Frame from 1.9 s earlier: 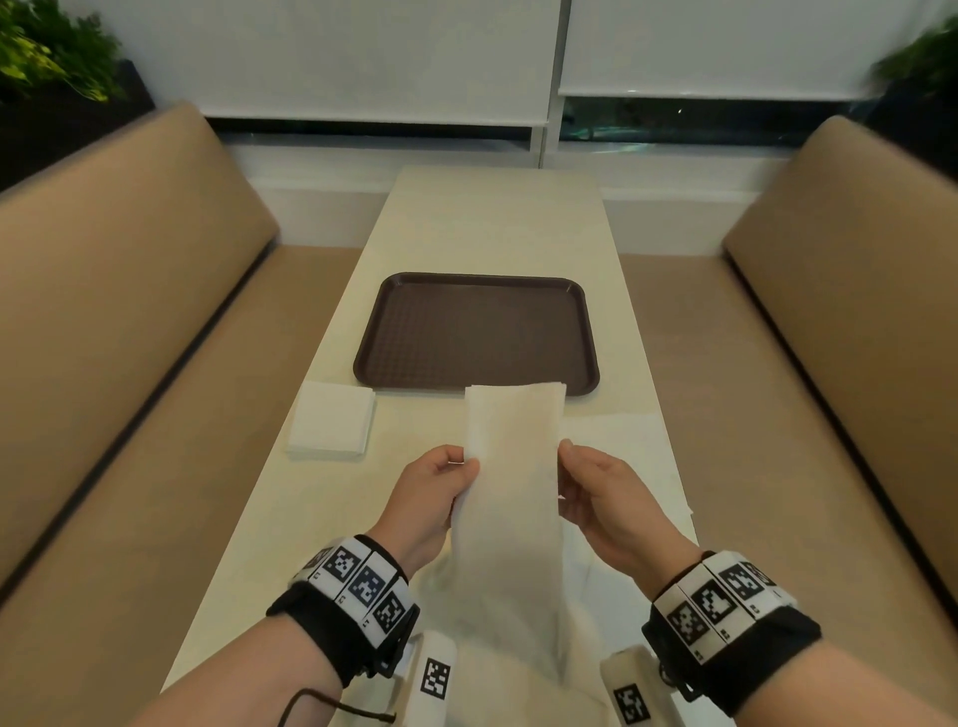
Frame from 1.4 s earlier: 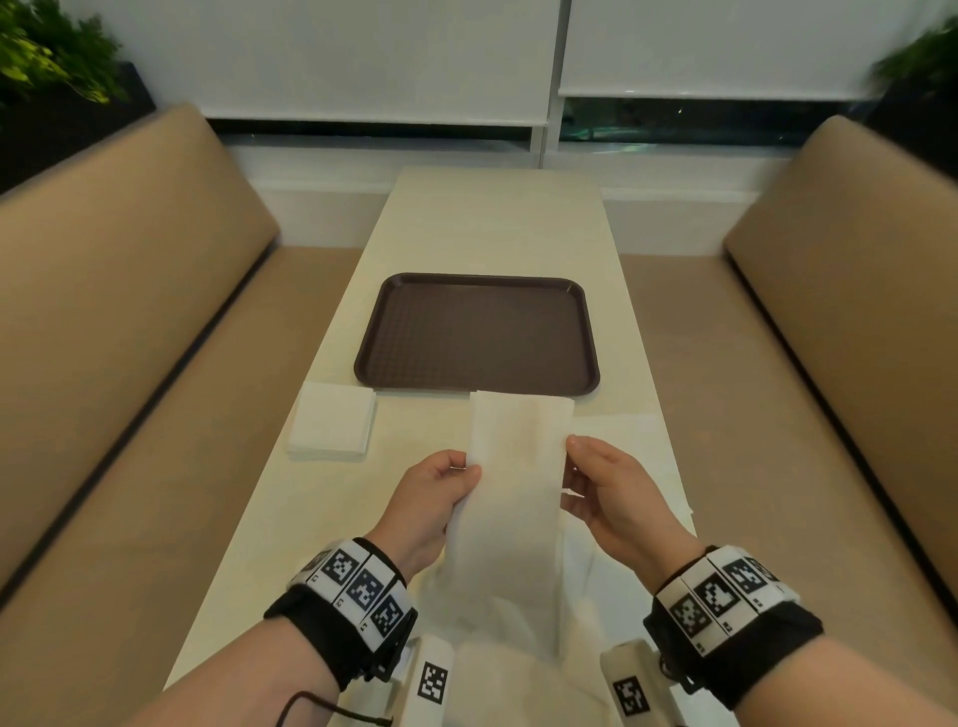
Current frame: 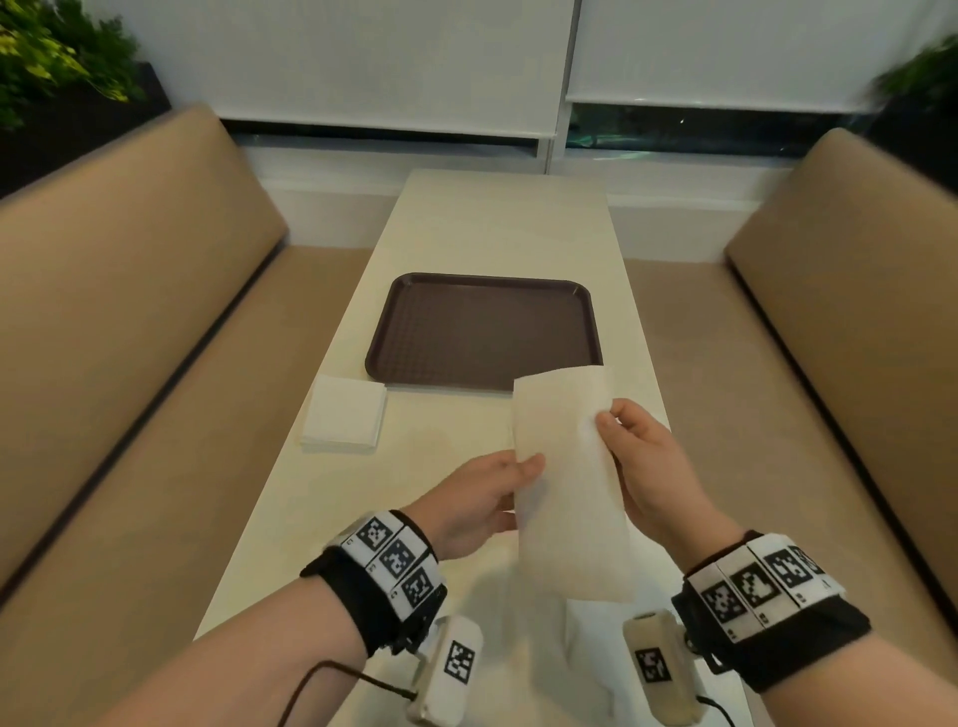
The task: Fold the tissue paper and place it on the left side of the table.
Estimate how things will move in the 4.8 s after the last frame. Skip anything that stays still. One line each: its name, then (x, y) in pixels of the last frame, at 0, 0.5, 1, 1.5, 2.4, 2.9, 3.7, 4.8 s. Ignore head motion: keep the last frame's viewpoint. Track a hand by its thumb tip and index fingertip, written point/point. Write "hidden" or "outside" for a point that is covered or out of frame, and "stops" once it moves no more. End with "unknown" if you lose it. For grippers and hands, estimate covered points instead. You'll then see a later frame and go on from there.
white tissue paper: (570, 483) (513, 451) (507, 487) (511, 478) (498, 524) (487, 525) (402, 429) (347, 415)
left hand: (541, 458)/(553, 464) (488, 448)/(501, 433) (492, 453)/(517, 456) (472, 426)/(521, 446) (484, 455)/(494, 466) (469, 450)/(478, 461) (366, 421)/(367, 431) (315, 411)/(310, 415)
right hand: (595, 413)/(585, 424) (548, 460)/(534, 435) (576, 459)/(534, 455) (579, 455)/(543, 444) (520, 469)/(517, 489) (523, 471)/(546, 508) (440, 435)/(450, 438) (373, 420)/(370, 408)

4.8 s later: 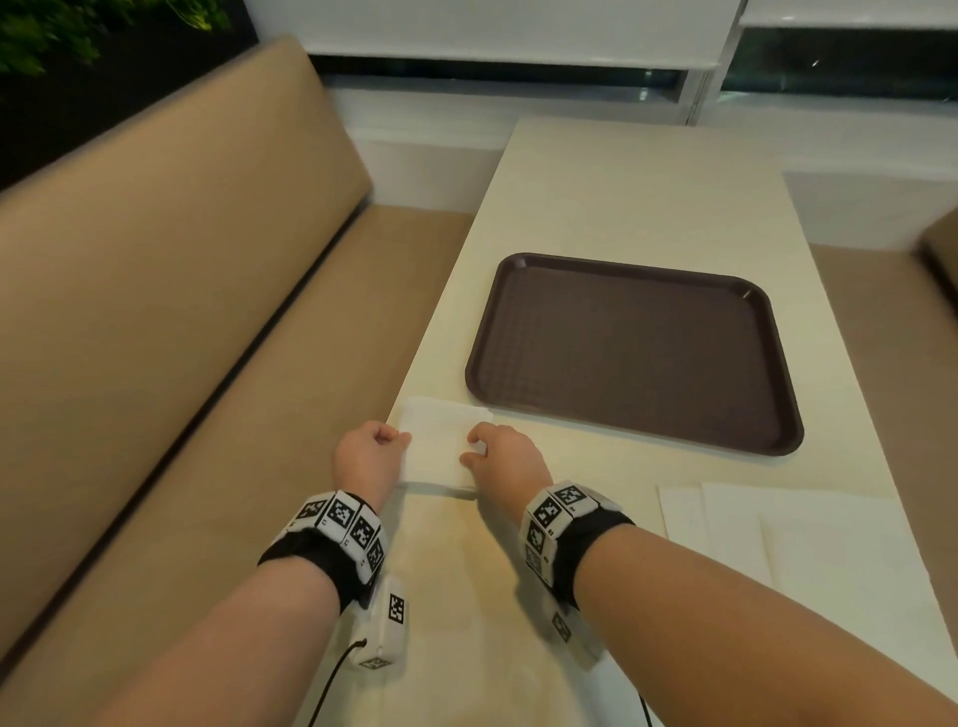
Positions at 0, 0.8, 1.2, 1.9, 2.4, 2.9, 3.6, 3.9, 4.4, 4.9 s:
white tissue paper: (442, 442) (461, 450) (449, 458) (449, 458) (449, 458) (449, 458) (449, 458) (449, 458) (449, 458) hidden
white tissue paper: hidden hidden outside (727, 720) (851, 723) outside outside outside outside (497, 477)
left hand: (404, 434)/(397, 439) (451, 431)/(444, 427) (626, 688)/(600, 588) (668, 619)/(668, 554) (705, 627)/(720, 601) (710, 594)/(731, 604) (759, 653)/(761, 677) (700, 648)/(713, 690) (649, 578)/(661, 604) (454, 447)/(440, 460)
right hand: (475, 457)/(470, 438) (616, 478)/(608, 479) (826, 679)/(810, 658) (715, 609)/(674, 615) (811, 627)/(781, 602) (848, 669)/(868, 699) (751, 657)/(804, 723) (750, 684)/outside (741, 661)/(710, 646) (548, 473)/(556, 451)

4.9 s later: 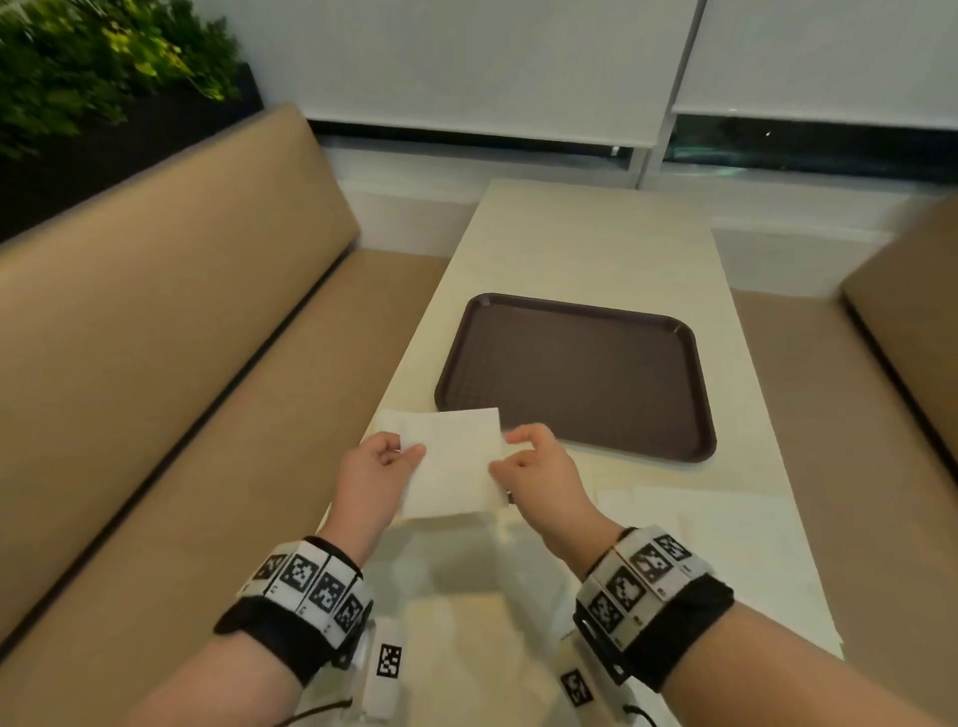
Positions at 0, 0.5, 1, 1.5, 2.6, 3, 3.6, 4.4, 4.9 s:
white tissue paper: (449, 462) (405, 448) (412, 444) (410, 444) (420, 460) stops
white tissue paper: hidden hidden hidden hidden (459, 723) (499, 641) (652, 640) (630, 665) (711, 615)
left hand: (419, 447)/(407, 459) (380, 435)/(372, 422) (393, 434)/(380, 421) (383, 423)/(371, 406) (492, 644)/(493, 641) (536, 552)/(541, 558) (594, 518)/(595, 500) (575, 569)/(559, 550) (567, 539)/(548, 519)
right hand: (494, 465)/(500, 447) (442, 454)/(429, 446) (441, 455)/(434, 454) (441, 448)/(446, 433) (736, 697)/(727, 689) outside/(700, 710) (678, 574)/(686, 597) (671, 608)/(689, 622) (766, 572)/(762, 580)

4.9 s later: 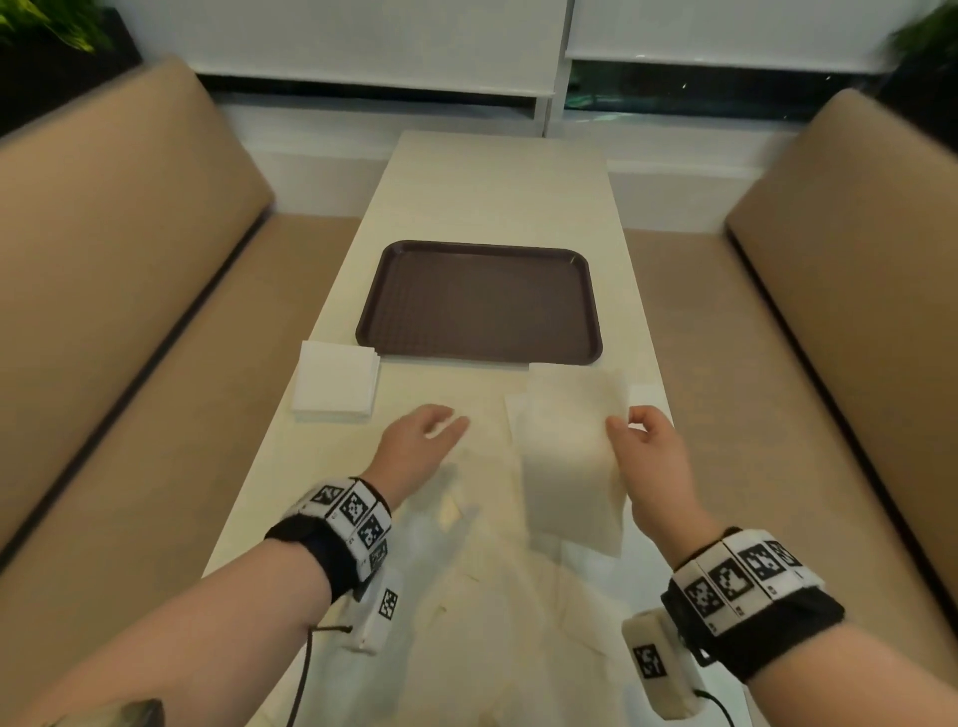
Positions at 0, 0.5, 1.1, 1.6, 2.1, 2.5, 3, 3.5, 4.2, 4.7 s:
white tissue paper: (575, 457) (515, 470) (521, 440) (506, 449) (510, 460) (496, 480) (449, 466) (505, 440) (509, 461) (503, 457)
left hand: (465, 421)/(453, 413) (486, 421)/(501, 427) (485, 414)/(500, 422) (479, 423)/(484, 429) (488, 433)/(491, 440) (490, 446)/(493, 454) (429, 426)/(439, 433) (468, 431)/(483, 426) (492, 431)/(512, 427) (492, 422)/(495, 410)
right hand: (611, 417)/(609, 425) (561, 442)/(545, 431) (558, 428)/(545, 410) (555, 428)/(544, 436) (548, 429)/(535, 437) (530, 440)/(542, 462) (572, 468)/(587, 464) (537, 434)/(520, 421) (574, 442)/(536, 435) (572, 448)/(533, 441)

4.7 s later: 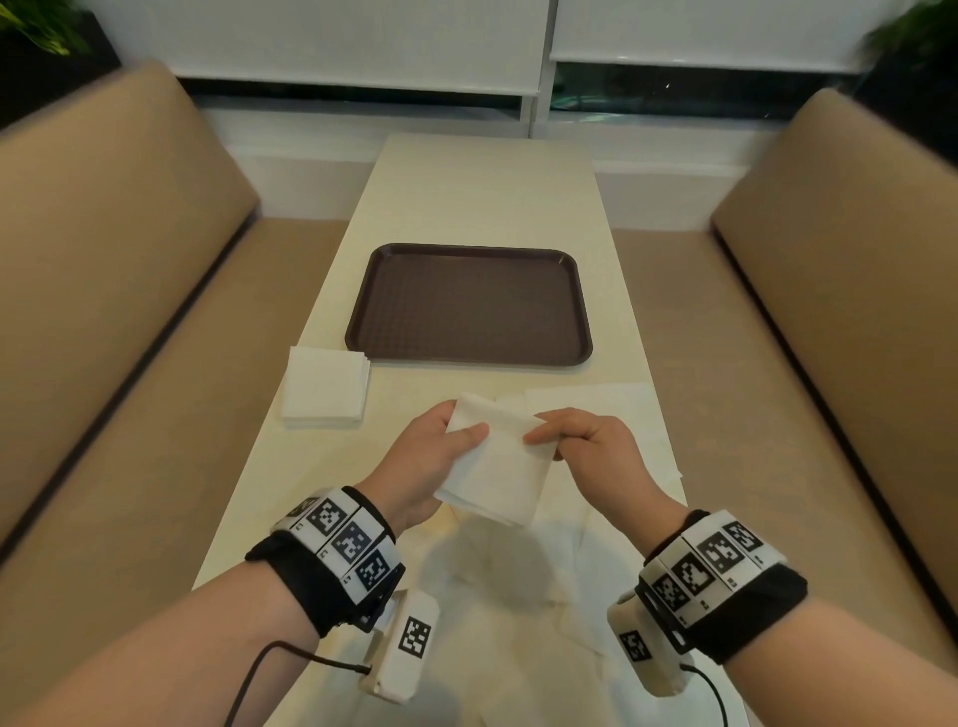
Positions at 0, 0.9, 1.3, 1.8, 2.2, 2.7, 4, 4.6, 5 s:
white tissue paper: (495, 460) (490, 491) (480, 504) (372, 396) (328, 359) (320, 380) (335, 382) (327, 379) (327, 379)
white tissue paper: hidden hidden hidden hidden hidden hidden (447, 443) (461, 448) (468, 434)
left hand: (484, 425)/(487, 413) (483, 409)/(491, 423) (470, 449)/(474, 459) (342, 382)/(346, 385) (306, 368)/(307, 372) (300, 388)/(290, 390) (358, 388)/(346, 361) (456, 435)/(436, 414) (438, 417)/(442, 421)
right hand: (564, 449)/(525, 443) (512, 428)/(514, 446) (515, 451)/(526, 470) (442, 361)/(450, 350) (364, 362)/(368, 346) (346, 383)/(350, 380) (540, 440)/(532, 444) (589, 475)/(582, 479) (613, 493)/(608, 498)

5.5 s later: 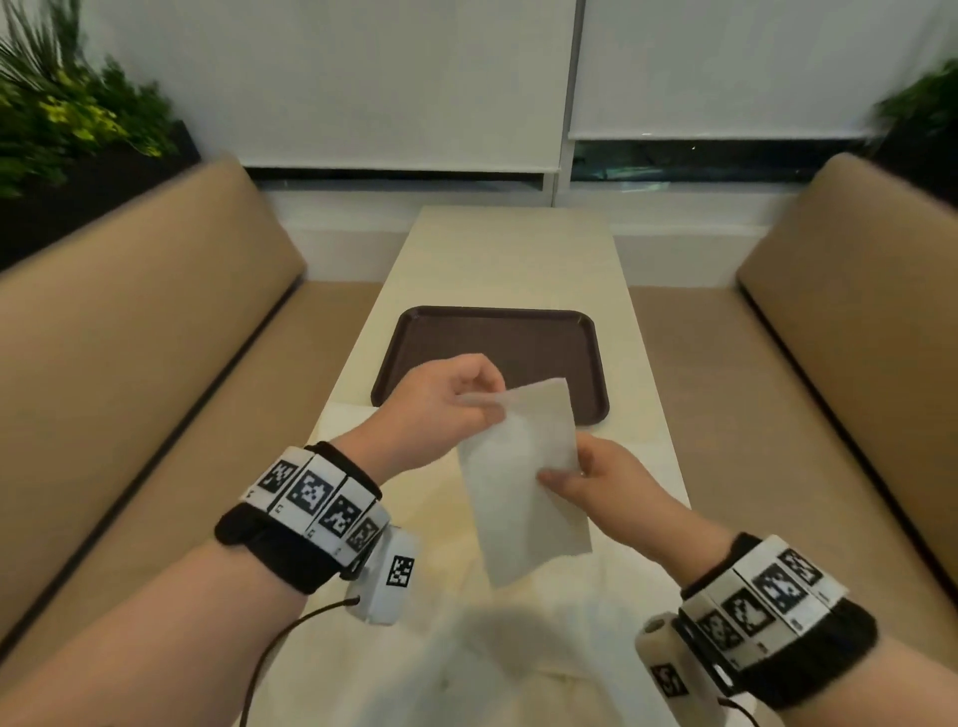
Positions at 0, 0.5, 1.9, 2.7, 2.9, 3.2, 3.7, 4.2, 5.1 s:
white tissue paper: (522, 480) (550, 476) (547, 531) (528, 568) (506, 570) (493, 551) (326, 513) (346, 515) (342, 514)
left hand: (506, 408)/(501, 395) (522, 486)/(537, 479) (532, 469)/(550, 468) (527, 487)/(536, 500) (494, 495)/(501, 506) (466, 505)/(470, 518) (303, 499)/(306, 515) (325, 497)/(294, 497) (535, 578)/(506, 539)
right hand: (539, 469)/(529, 446) (585, 473)/(555, 457) (605, 503)/(576, 504) (537, 505)/(566, 538) (547, 519)/(559, 555) (534, 506)/(544, 540) (588, 579)/(575, 606) (585, 584)/(572, 609) (544, 621)/(569, 571)

